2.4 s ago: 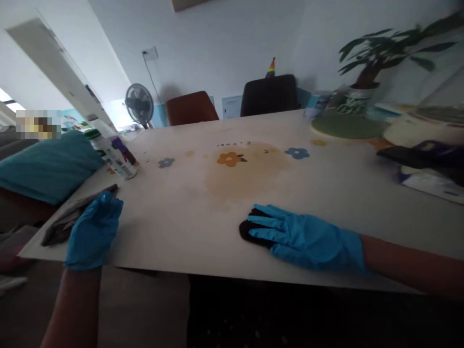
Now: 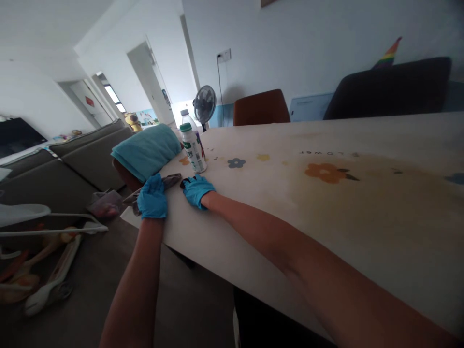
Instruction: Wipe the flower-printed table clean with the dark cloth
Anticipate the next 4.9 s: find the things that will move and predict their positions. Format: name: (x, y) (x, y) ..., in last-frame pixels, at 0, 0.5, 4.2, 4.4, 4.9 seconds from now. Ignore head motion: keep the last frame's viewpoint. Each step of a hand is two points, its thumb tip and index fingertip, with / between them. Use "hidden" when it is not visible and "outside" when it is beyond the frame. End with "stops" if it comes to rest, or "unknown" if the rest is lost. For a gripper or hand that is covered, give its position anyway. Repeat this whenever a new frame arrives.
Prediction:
small black cleaning cloth: (186, 184) (175, 204) (220, 170) (213, 164) (260, 147)
right hand: (184, 191)/(184, 186) (182, 207)/(169, 208) (219, 174)/(214, 170) (210, 168)/(209, 164) (256, 151)/(252, 146)

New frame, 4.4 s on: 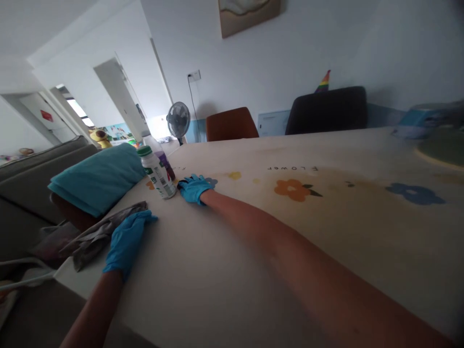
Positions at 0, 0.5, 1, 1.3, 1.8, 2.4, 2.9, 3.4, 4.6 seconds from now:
small black cleaning cloth: (183, 185) (231, 163) (219, 205) (227, 254) (186, 214) (188, 183) (181, 228) outside (200, 202)
right hand: (181, 190)/(180, 185) (227, 167)/(224, 162) (225, 220)/(210, 210) (238, 272)/(212, 256) (186, 223)/(178, 213) (185, 186)/(183, 181) (186, 239)/(173, 230) outside (199, 209)/(195, 200)

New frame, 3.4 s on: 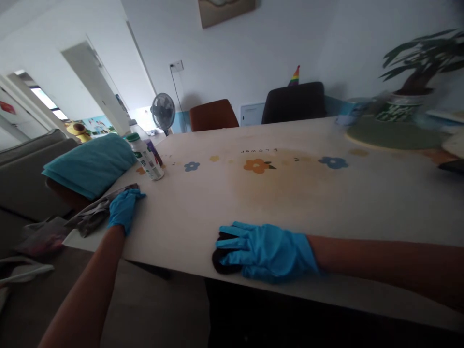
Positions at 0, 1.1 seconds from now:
small black cleaning cloth: (227, 256) (185, 181)
right hand: (242, 273)/(216, 268) (184, 185)/(181, 180)

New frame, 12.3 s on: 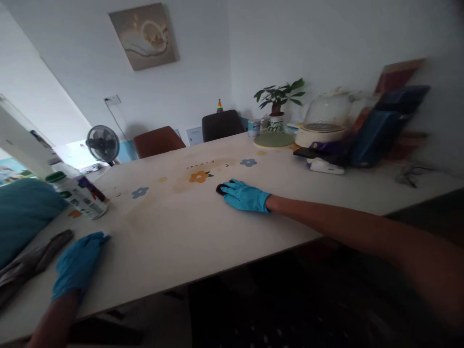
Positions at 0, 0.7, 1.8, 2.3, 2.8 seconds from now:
small black cleaning cloth: (223, 189) (132, 221) (212, 173) (200, 200) (140, 221)
right hand: (223, 198)/(216, 189) (129, 231)/(124, 225) (210, 177)/(206, 174) (199, 210)/(193, 200) (134, 234)/(137, 224)

